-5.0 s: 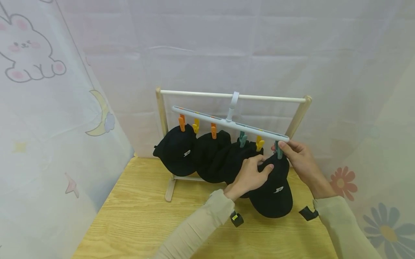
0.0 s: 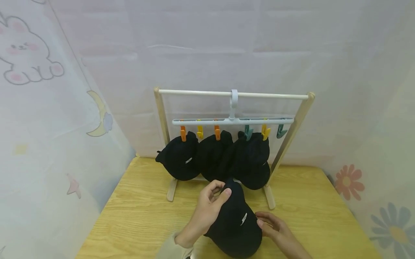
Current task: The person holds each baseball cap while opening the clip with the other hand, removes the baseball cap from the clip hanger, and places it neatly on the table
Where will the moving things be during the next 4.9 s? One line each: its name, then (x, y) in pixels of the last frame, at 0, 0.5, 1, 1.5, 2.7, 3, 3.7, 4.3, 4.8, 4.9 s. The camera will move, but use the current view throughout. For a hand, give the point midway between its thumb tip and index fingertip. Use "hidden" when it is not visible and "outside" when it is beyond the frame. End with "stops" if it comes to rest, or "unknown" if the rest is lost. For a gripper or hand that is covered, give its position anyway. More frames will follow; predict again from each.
black baseball cap with white logo: (233, 219) (229, 217) (220, 217) (213, 216) (193, 215) (188, 215) (185, 217) stops
left hand: (235, 192) (226, 191) (213, 192) (202, 195) (178, 190) (173, 189) (169, 193) (169, 195) stops
right hand: (262, 218) (253, 228) (249, 223) (242, 220) (224, 217) (220, 219) (216, 222) (214, 224) stops

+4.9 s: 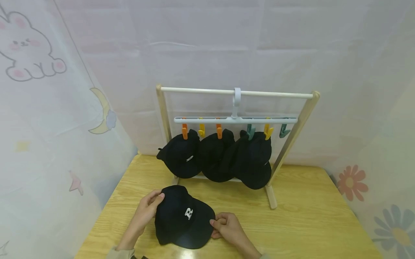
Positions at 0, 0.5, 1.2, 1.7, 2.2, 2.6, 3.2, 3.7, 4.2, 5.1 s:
left hand: (168, 195) (166, 194) (166, 188) (171, 187) (181, 181) (186, 178) (201, 174) (209, 170) (219, 167) (235, 160)
right hand: (214, 224) (215, 222) (230, 213) (239, 204) (250, 194) (258, 188) (266, 178) (274, 167) (277, 157) (278, 141)

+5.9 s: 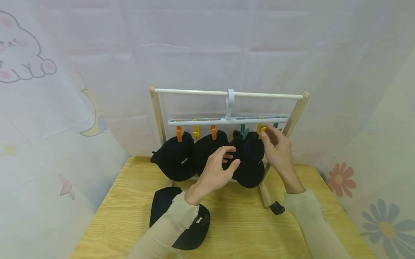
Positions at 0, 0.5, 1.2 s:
left hand: (243, 156) (247, 153) (250, 149)

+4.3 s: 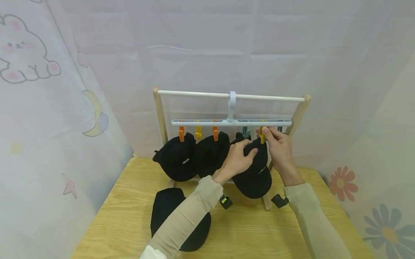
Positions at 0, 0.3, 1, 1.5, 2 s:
black baseball cap with white logo: (253, 169) (254, 171) (255, 172) (253, 177) (252, 181)
left hand: (262, 147) (262, 148) (263, 150) (262, 153) (261, 158)

